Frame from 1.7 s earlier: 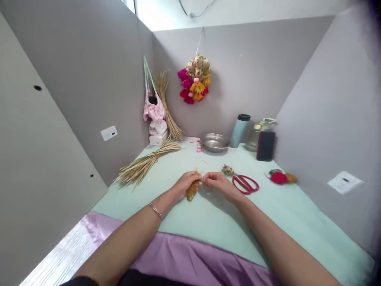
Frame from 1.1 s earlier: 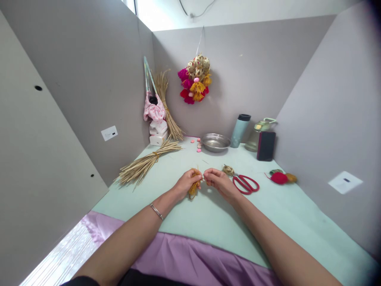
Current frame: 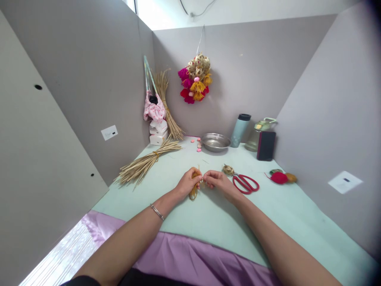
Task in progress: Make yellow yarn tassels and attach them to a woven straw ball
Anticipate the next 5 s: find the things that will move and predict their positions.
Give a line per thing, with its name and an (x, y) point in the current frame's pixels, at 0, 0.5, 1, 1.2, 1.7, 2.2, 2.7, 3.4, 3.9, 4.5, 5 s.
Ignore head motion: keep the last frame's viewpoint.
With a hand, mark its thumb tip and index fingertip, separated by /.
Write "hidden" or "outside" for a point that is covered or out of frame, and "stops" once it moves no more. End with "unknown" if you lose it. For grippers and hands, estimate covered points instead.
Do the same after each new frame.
left hand: (203, 177)/(200, 176) (203, 176)/(199, 175) (205, 179)/(201, 176) (206, 181)/(202, 178) (203, 176)/(200, 175) (203, 175)/(199, 175) (208, 181)/(206, 181) (202, 172)/(200, 175) (205, 175)/(202, 180) (208, 181)/(205, 184) (205, 174)/(202, 177)
right hand: (201, 177)/(200, 177) (208, 175)/(207, 171) (201, 179)/(201, 178) (204, 179)/(204, 175) (202, 180)/(200, 181) (204, 179)/(202, 180) (206, 175)/(204, 176) (204, 178)/(202, 180) (202, 178)/(202, 181) (204, 175)/(203, 175) (204, 176)/(203, 178)

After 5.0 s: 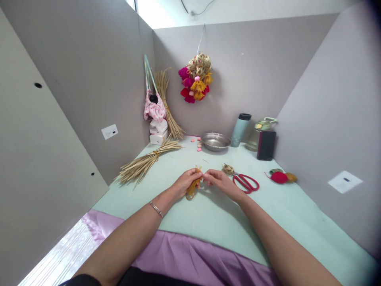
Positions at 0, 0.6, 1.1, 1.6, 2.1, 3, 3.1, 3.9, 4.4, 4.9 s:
right hand: (204, 175)/(203, 177) (200, 184)/(201, 188) (204, 174)/(202, 176) unknown

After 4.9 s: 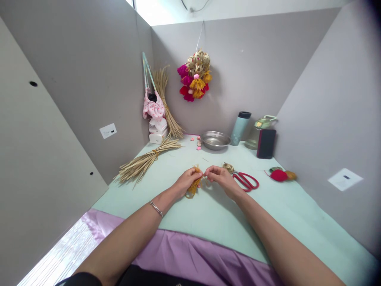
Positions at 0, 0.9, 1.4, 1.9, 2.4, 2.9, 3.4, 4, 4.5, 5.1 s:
right hand: (204, 172)/(202, 171) (203, 173)/(201, 174) (202, 175)/(199, 174) (201, 175)/(199, 173) (205, 170)/(202, 171) (205, 169)/(202, 170) (206, 168)/(202, 169) (218, 161)/(214, 160) (204, 171)/(201, 173) (205, 171)/(202, 173)

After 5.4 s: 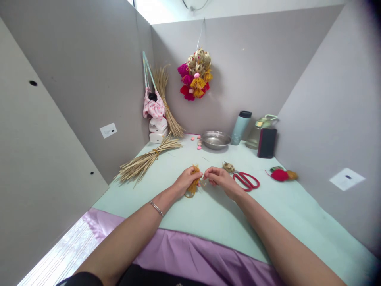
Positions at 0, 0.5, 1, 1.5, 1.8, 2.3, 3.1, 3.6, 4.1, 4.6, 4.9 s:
yellow yarn bundle: (193, 184) (195, 185) (195, 184) (195, 185) (193, 183) (194, 183) (195, 184) (196, 185) (199, 184) (203, 177) (202, 174)
left hand: (205, 173)/(200, 174) (207, 175)/(203, 175) (205, 173)/(202, 175) (205, 175)/(203, 176) (204, 173)/(201, 174) (203, 170)/(199, 173) (205, 171)/(201, 174) (205, 174)/(202, 175) (209, 175)/(205, 175) (214, 173)/(212, 172) (211, 163)/(208, 164)
right hand: (203, 173)/(201, 173) (204, 171)/(202, 175) (204, 172)/(202, 173) (203, 173)/(200, 174) (201, 176)/(199, 176) (205, 169)/(201, 169) (205, 168)/(205, 170) (205, 171)/(208, 180) (208, 182)/(211, 185) (209, 164)/(212, 170) (213, 154)/(211, 158)

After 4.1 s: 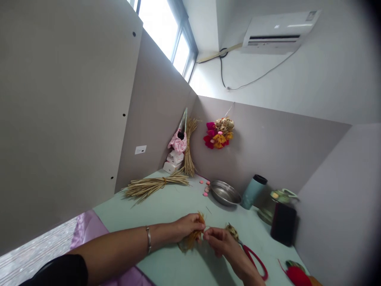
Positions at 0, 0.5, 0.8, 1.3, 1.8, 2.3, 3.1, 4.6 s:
yellow yarn bundle: (195, 234) (201, 228) (201, 225) (200, 233) (200, 239) (200, 237) (199, 237) (198, 233)
left hand: (208, 228)/(204, 227) (214, 229)/(212, 227) (214, 216)/(210, 216) (213, 225)/(209, 224) (214, 231)/(211, 228) (212, 227)/(208, 227) (211, 228)/(209, 227) (209, 224)/(205, 224)
right hand: (204, 237)/(207, 243) (211, 216)/(213, 225) (218, 207)/(215, 211) (211, 223)/(208, 225) (208, 225)/(206, 234) (209, 226)/(207, 226) (208, 227)/(205, 225) (214, 225)/(212, 224)

